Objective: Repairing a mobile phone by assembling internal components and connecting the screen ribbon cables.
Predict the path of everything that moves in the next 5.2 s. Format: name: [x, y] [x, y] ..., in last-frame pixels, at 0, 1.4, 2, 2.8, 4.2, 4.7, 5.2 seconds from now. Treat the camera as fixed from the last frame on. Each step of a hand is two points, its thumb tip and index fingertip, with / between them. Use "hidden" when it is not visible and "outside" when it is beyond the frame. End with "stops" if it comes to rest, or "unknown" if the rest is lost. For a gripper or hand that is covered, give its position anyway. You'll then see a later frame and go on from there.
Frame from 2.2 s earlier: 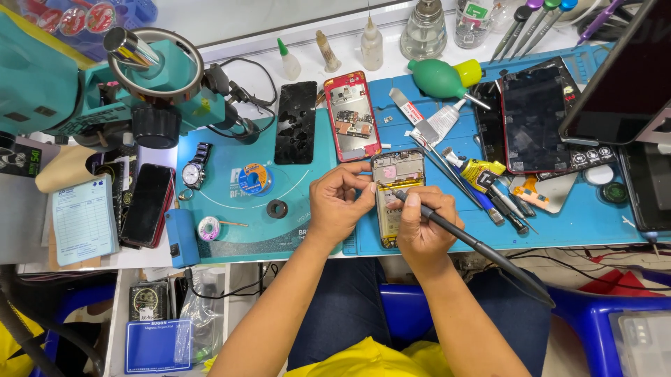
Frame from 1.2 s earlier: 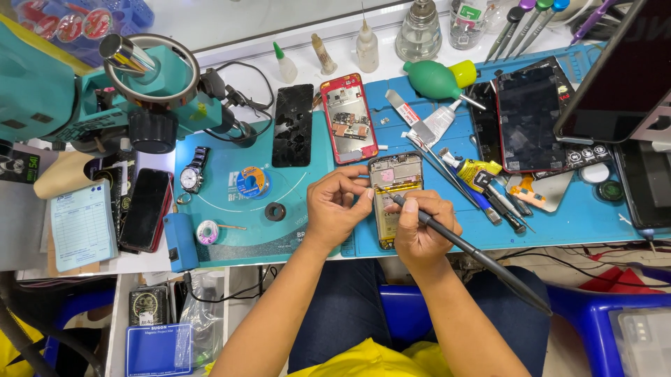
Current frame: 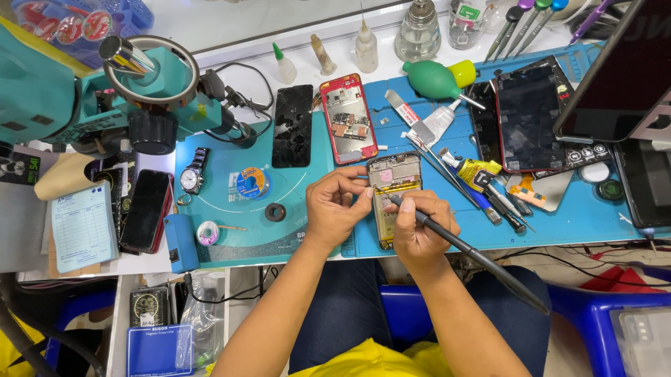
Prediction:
black soldering iron: [448, 236] [447, 236] [448, 237] [423, 219] [427, 235] [424, 239] [424, 240]
left hand: [371, 190]/[365, 193] [369, 190]/[364, 193] [369, 191]/[364, 193] [373, 190]/[367, 193] [373, 200]/[358, 174] stops
right hand: [408, 197]/[402, 209] [405, 197]/[402, 209] [409, 199]/[404, 210] [370, 212]/[415, 193] [378, 214]/[423, 221] [375, 216]/[416, 228] [373, 218]/[418, 227]

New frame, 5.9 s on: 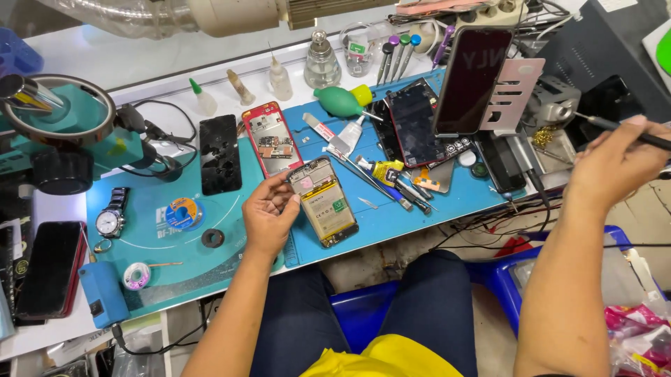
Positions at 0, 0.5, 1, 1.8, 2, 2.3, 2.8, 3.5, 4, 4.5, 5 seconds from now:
black soldering iron: [634, 133] [604, 123] [578, 112] hidden hidden hidden hidden hidden hidden hidden hidden
small thin metal blade: [368, 203] [368, 203] [368, 203] hidden hidden hidden [366, 204] [328, 211] [300, 216] stops
left hand: [297, 196]/[288, 174] [299, 194]/[290, 172] [298, 195]/[290, 169] [292, 206]/[277, 167] [294, 228]/[279, 189] [291, 225]/[293, 213] [293, 228]/[290, 222] [293, 227]/[292, 228] [292, 227]/[290, 227] [289, 223]/[287, 222] [282, 222]/[282, 223]
right hand: [643, 122]/[625, 131] [579, 114]/[583, 113] [589, 267]/[599, 266] [319, 235]/[345, 213] [318, 234]/[342, 210] [317, 234]/[337, 210] [377, 209]/[380, 205] [341, 213]/[338, 211] [312, 223]/[307, 218] [311, 228]/[307, 221] [313, 229]/[307, 222]

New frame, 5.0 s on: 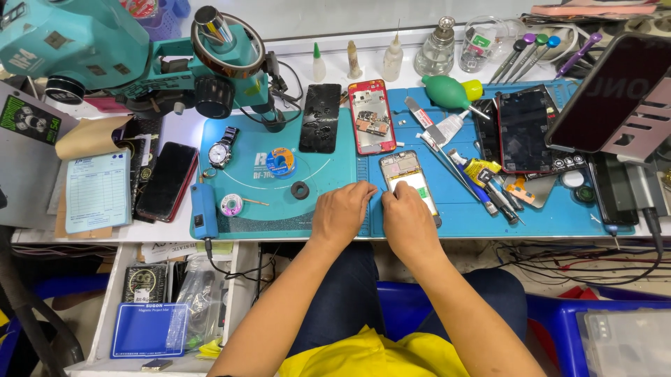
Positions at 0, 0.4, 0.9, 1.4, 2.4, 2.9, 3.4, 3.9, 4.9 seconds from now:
opened phone chassis with battery: [408, 184] [408, 184] [408, 195] [410, 193] [391, 197] [380, 193] [385, 191] [393, 197] [395, 198]
phone motherboard with copper shielding: [371, 124] [371, 124] [371, 124] [371, 124] [371, 124] [371, 123] [385, 108] [401, 150] [400, 161]
small thin metal blade: [383, 192] [415, 188] hidden hidden hidden hidden hidden [453, 197] [453, 197]
left hand: [371, 191]/[370, 192] [365, 181]/[358, 183] [368, 197]/[375, 182] [405, 270]/[384, 227] [394, 199]/[392, 185] [384, 195]/[381, 183] [391, 192]/[387, 181] [397, 196]/[395, 185] [399, 198]/[396, 190]
right hand: [391, 208]/[387, 200] [420, 199]/[415, 191] [419, 206]/[437, 191] [402, 215]/[434, 199] [422, 183]/[422, 182] [382, 131]/[386, 117] [401, 112]/[400, 109] [423, 143]/[420, 139] [416, 156]/[412, 152]

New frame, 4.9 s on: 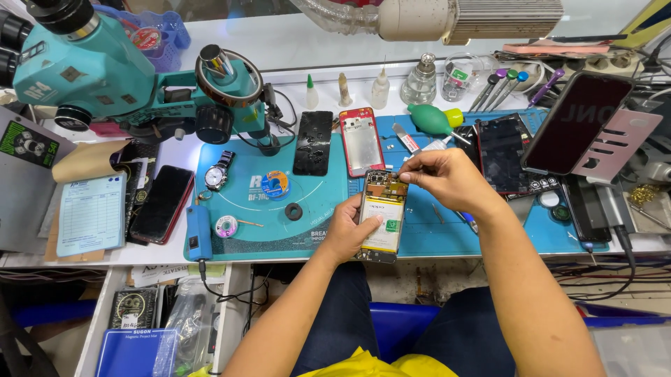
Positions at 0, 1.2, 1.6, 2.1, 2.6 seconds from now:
left hand: [386, 217]/[384, 209] [385, 212]/[385, 199] [376, 202]/[375, 178] [374, 197]/[375, 177] [372, 196]/[378, 181]
right hand: [401, 178]/[398, 173] [405, 173]/[406, 169] [416, 174]/[411, 175] [414, 178]/[409, 180] [403, 185]/[410, 184]

